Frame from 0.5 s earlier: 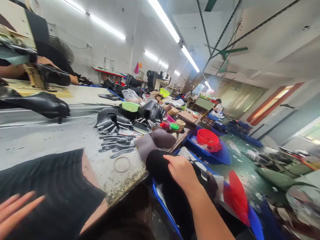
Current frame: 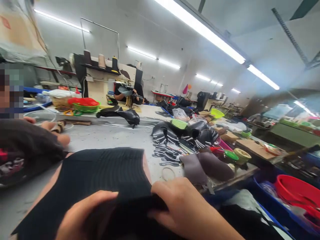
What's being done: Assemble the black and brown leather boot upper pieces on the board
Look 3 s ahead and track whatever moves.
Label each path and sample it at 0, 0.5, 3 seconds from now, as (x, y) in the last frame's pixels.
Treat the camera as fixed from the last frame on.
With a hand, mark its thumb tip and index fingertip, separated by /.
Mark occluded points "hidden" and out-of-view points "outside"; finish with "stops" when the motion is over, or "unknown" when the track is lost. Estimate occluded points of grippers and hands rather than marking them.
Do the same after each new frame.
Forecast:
black fabric boot panels, second bunch: (127, 219) (97, 203) (48, 219)
right hand: (152, 209)/(155, 204) (137, 185)/(134, 175) (64, 231)/(61, 217)

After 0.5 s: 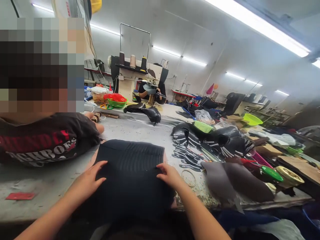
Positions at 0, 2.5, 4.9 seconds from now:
black fabric boot panels, second bunch: (125, 183) (92, 186) hidden
right hand: (159, 177)/(155, 167) (103, 198)/(100, 187) outside

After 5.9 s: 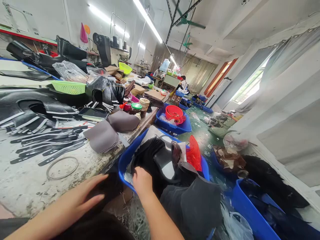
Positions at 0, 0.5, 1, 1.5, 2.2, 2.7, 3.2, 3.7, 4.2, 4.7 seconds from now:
black fabric boot panels, third bunch: (107, 187) (131, 166) (131, 164) (130, 164) (130, 166) (131, 165) (131, 163) (133, 164) stops
left hand: (109, 189)/(113, 173) (124, 178)/(127, 173) (125, 179)/(131, 176) (128, 177)/(131, 177) (124, 178)/(127, 169) (128, 178)/(130, 178) (127, 180)/(127, 178) (127, 183)/(127, 178) stops
right hand: (137, 174)/(134, 172) (149, 180)/(148, 172) (149, 176)/(147, 171) (144, 173)/(142, 175) (153, 176)/(151, 170) (145, 175)/(140, 172) (138, 179)/(135, 178) (151, 176)/(149, 175) (150, 176)/(148, 175) (146, 180)/(144, 177)

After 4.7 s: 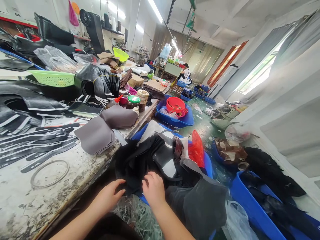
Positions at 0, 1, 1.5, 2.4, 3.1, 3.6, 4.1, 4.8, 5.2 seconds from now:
left hand: (123, 189)/(125, 181) (121, 190)/(123, 184) (121, 191)/(123, 184) (120, 193)/(123, 185) (118, 194)/(121, 187) (116, 198)/(120, 189) stops
right hand: (145, 181)/(143, 179) (153, 179)/(148, 173) (149, 179)/(146, 177) (136, 185)/(132, 181) (141, 184)/(138, 182) (139, 183)/(136, 185) (145, 183)/(144, 187) stops

